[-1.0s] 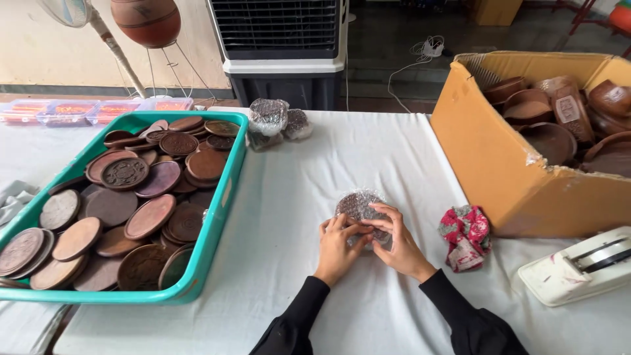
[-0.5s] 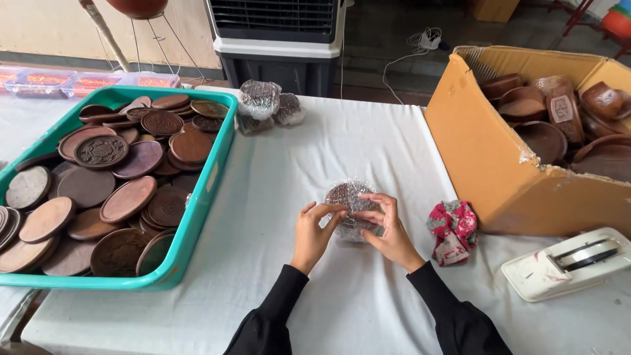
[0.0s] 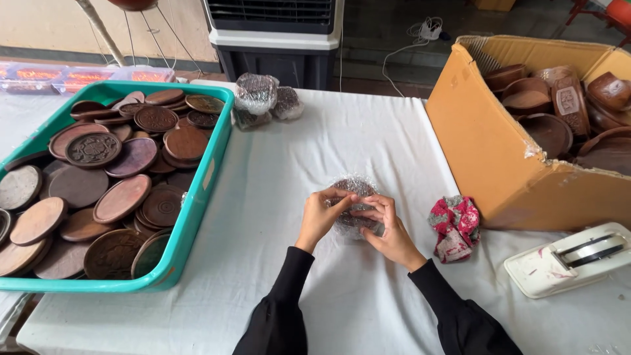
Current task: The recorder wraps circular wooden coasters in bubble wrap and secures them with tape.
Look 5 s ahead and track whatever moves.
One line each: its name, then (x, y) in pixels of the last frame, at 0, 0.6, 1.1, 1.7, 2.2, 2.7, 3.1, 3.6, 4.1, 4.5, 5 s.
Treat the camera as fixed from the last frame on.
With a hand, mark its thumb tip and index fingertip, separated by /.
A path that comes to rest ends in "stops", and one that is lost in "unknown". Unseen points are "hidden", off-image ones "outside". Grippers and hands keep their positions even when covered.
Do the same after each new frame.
left hand: (354, 199)/(352, 198) (352, 199)/(356, 186) (357, 203)/(349, 181) (360, 236)/(350, 172) (359, 234)/(342, 167) (358, 236)/(346, 171) (358, 236)/(344, 170) (359, 236)/(346, 172) (359, 232)/(332, 166) (361, 235)/(341, 171) (358, 231)/(348, 176)
right hand: (361, 229)/(368, 199) (362, 229)/(368, 200) (359, 228)/(372, 205) (362, 227)/(375, 203) (364, 201)/(367, 193) (363, 199)/(363, 196) (368, 198)/(366, 199) (366, 200)/(366, 200) (378, 219)/(385, 221) (362, 232)/(369, 228) (364, 233)/(369, 227)

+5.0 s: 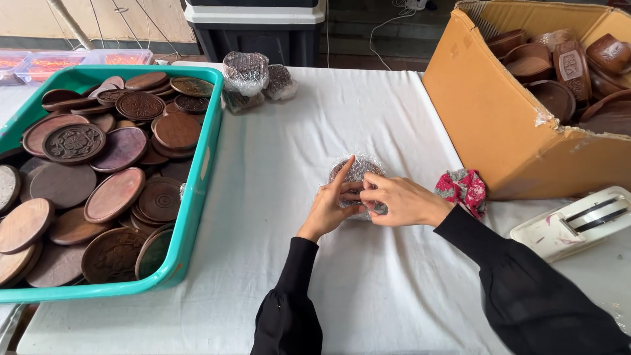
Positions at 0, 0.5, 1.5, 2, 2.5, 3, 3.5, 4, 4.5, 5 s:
bubble-wrapped round wooden coaster: (358, 185) (358, 186) (360, 185) (359, 186) (357, 185) (360, 186) (363, 193) (358, 175) (400, 179) (386, 211)
left hand: (367, 212)/(353, 156) (366, 211)/(355, 157) (370, 209)/(356, 156) (364, 211)/(352, 158) (364, 209)/(356, 160) (366, 210)/(355, 169) (357, 203)/(348, 187) (339, 181)/(322, 172) (371, 204)/(387, 192) (370, 188)/(365, 176)
right hand: (373, 214)/(377, 207) (370, 211)/(375, 207) (371, 208)/(377, 193) (369, 201)/(375, 189) (365, 199)/(370, 184) (365, 203)/(368, 191) (389, 198)/(383, 183) (402, 169)/(389, 165) (422, 172)/(412, 152) (407, 203)/(391, 169)

